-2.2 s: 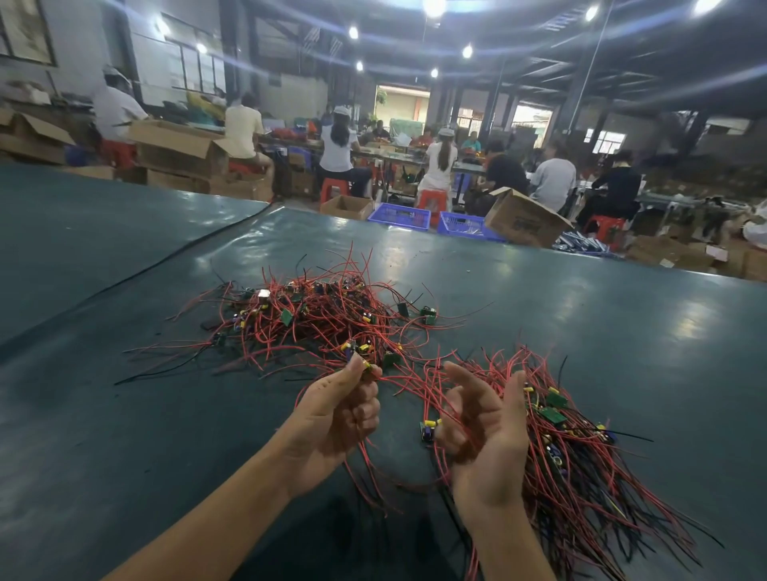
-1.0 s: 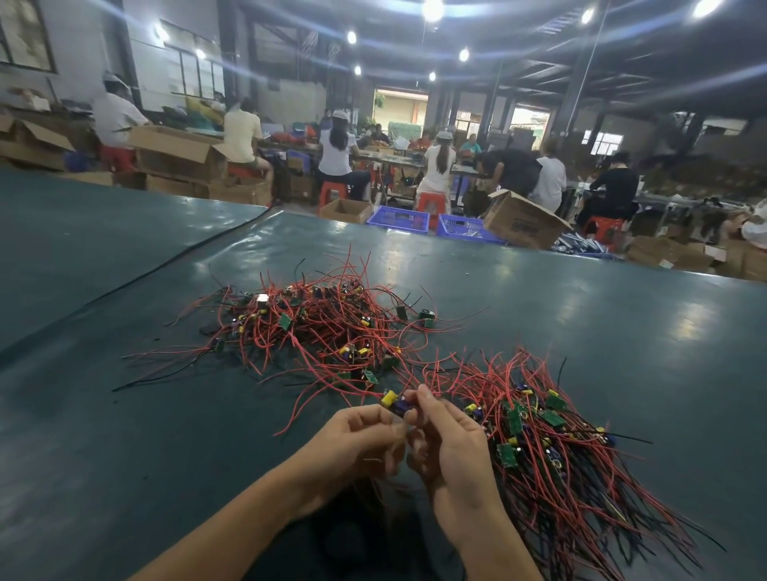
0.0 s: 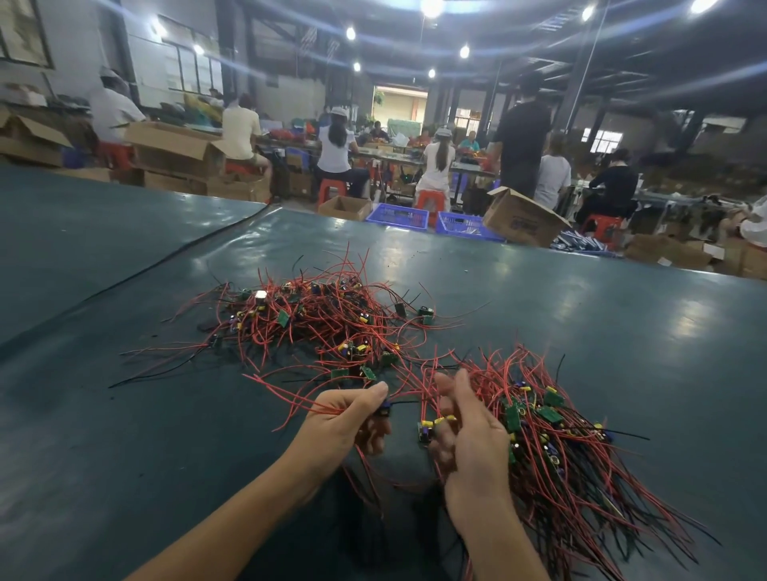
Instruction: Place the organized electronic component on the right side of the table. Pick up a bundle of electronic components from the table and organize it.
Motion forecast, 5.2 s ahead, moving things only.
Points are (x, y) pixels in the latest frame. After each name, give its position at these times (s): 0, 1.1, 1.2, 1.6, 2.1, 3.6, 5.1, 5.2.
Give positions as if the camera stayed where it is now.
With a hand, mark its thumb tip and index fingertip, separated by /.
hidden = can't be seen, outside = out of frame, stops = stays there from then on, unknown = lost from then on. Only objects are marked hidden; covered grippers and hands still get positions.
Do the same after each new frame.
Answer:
small circuit board with red and black wires: (380, 407) (376, 409) (377, 411) (450, 382) (461, 415) hidden hidden hidden
small circuit board with red and black wires: hidden hidden hidden hidden (349, 427) (399, 409) (380, 388) (380, 387)
left hand: (388, 386)/(393, 426) (384, 377)/(388, 434) (385, 379)/(397, 433) (382, 397)/(370, 419) (369, 420)/(352, 423) (361, 376)/(355, 383) (389, 384)/(399, 400) (387, 383)/(397, 396)
right hand: (449, 374)/(425, 393) (382, 395)/(362, 435) (381, 394)/(363, 433) (460, 377)/(433, 404) (463, 390)/(467, 378) (428, 384)/(406, 404) (477, 377)/(460, 380) (494, 377)/(479, 379)

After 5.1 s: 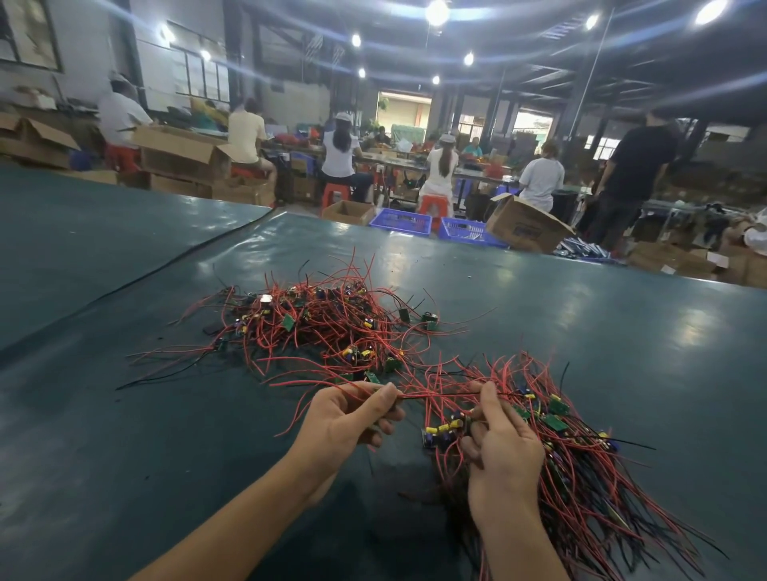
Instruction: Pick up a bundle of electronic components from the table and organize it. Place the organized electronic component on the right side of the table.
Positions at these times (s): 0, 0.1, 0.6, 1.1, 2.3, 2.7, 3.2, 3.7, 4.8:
small circuit board with red and black wires: (386, 394) (385, 393) (366, 379) (398, 440) (420, 430) (448, 424) (458, 413) (457, 417) hidden
small circuit board with red and black wires: (372, 377) (372, 377) (372, 377) (372, 377) (372, 377) (372, 377) (372, 377) (372, 377) (439, 412)
left hand: (396, 390)/(405, 407) (394, 389)/(403, 403) (369, 364)/(381, 394) (427, 420)/(413, 453) (401, 395)/(409, 431) (383, 407)/(379, 412) (370, 417)/(373, 385) (378, 429)/(381, 402) (426, 444)/(427, 451)
right hand: (483, 384)/(466, 387) (499, 384)/(484, 386) (473, 379)/(426, 394) (419, 393)/(403, 408) (395, 402)/(383, 405) (428, 392)/(423, 407) (444, 404)/(472, 372) (389, 424)/(391, 399) (454, 385)/(437, 392)

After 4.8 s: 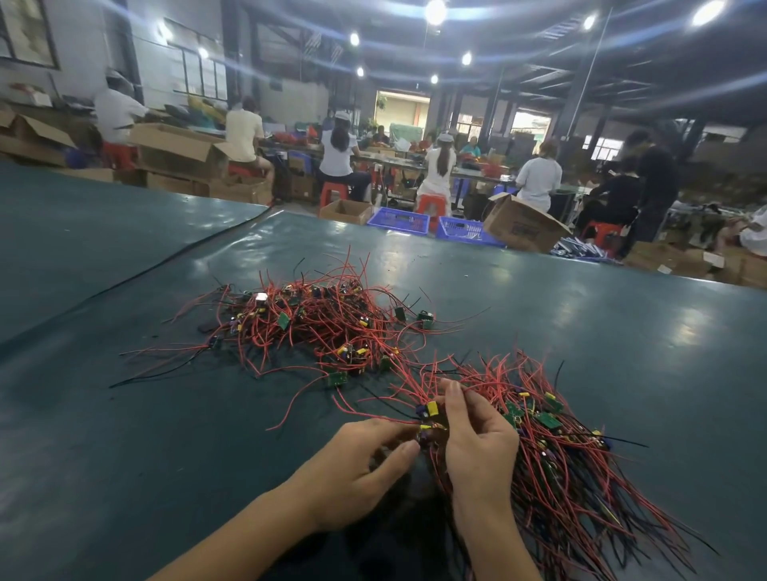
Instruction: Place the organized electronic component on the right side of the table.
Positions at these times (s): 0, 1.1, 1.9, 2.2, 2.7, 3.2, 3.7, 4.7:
small circuit board with red and black wires: (431, 410) (401, 419) (402, 417) (397, 406) (405, 415) (383, 393) (383, 433) (395, 410)
left hand: (419, 442)/(421, 449) (404, 402)/(408, 405) (408, 421)/(409, 414) (400, 403)/(398, 402) (405, 411)/(410, 408) (383, 394)/(386, 386) (406, 403)/(414, 439) (410, 403)/(403, 442)
right hand: (448, 383)/(430, 390) (425, 382)/(429, 422) (411, 394)/(390, 412) (480, 380)/(461, 383) (447, 380)/(416, 401) (513, 373)/(465, 387) (408, 389)/(386, 422) (418, 387)/(404, 410)

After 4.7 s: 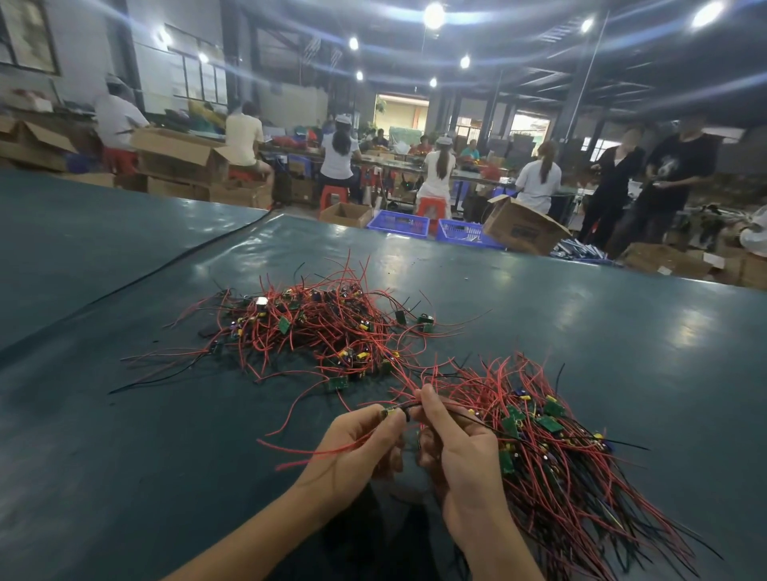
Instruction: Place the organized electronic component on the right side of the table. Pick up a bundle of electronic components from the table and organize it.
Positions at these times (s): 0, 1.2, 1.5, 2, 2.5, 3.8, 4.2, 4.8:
small circuit board with red and black wires: (395, 414) (381, 411) (389, 417) (385, 415) (406, 402) hidden hidden hidden
small circuit board with red and black wires: (336, 385) (336, 385) (336, 385) (336, 385) (336, 385) (407, 413) (409, 410) (401, 411)
left hand: (411, 407)/(405, 447) (397, 403)/(399, 445) (405, 409)/(402, 450) (398, 388)/(397, 447) (377, 382)/(393, 432) (383, 424)/(400, 415) (392, 434)/(388, 379) (399, 427)/(396, 395)
right hand: (419, 391)/(405, 414) (446, 383)/(436, 414) (410, 394)/(391, 400) (437, 384)/(413, 406) (417, 390)/(407, 445) (414, 395)/(398, 408) (415, 394)/(409, 404) (405, 401)/(399, 409)

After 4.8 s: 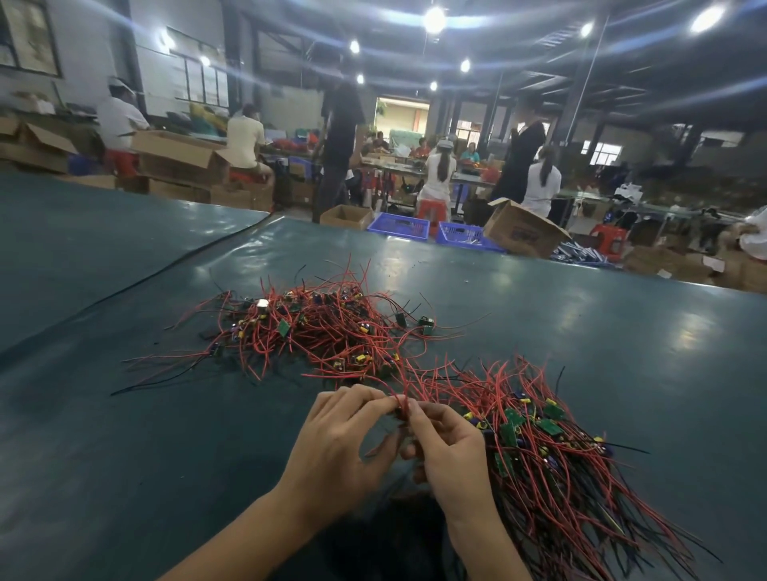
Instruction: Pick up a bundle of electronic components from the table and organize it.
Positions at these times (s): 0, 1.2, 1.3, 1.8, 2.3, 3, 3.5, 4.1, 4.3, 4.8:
small circuit board with red and black wires: (401, 413) hidden hidden hidden hidden (386, 413) (377, 411) (388, 426) (382, 424) (366, 381)

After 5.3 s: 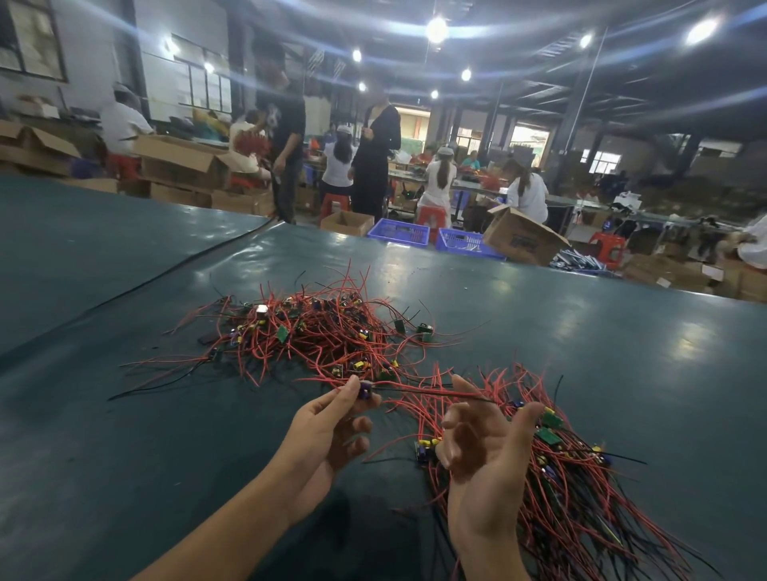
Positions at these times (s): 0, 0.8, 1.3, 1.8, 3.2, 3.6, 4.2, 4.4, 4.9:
small circuit board with red and black wires: (361, 389) (401, 413) (395, 423) (392, 434) (402, 442) (407, 452) (399, 423) (393, 424) (465, 407)
left hand: (363, 383)/(378, 394) (386, 443)/(410, 445) (401, 407)/(424, 425) (393, 424)/(411, 434) (407, 432)/(408, 458) (413, 436)/(433, 463) (384, 400)/(404, 441) (380, 398)/(399, 435) (327, 390)/(324, 371)
right hand: (533, 401)/(445, 384) (415, 394)/(401, 446) (406, 405)/(383, 419) (407, 403)/(381, 418) (413, 401)/(389, 414) (415, 402)/(392, 415) (418, 400)/(393, 406) (401, 404)/(386, 453) (494, 404)/(455, 424)

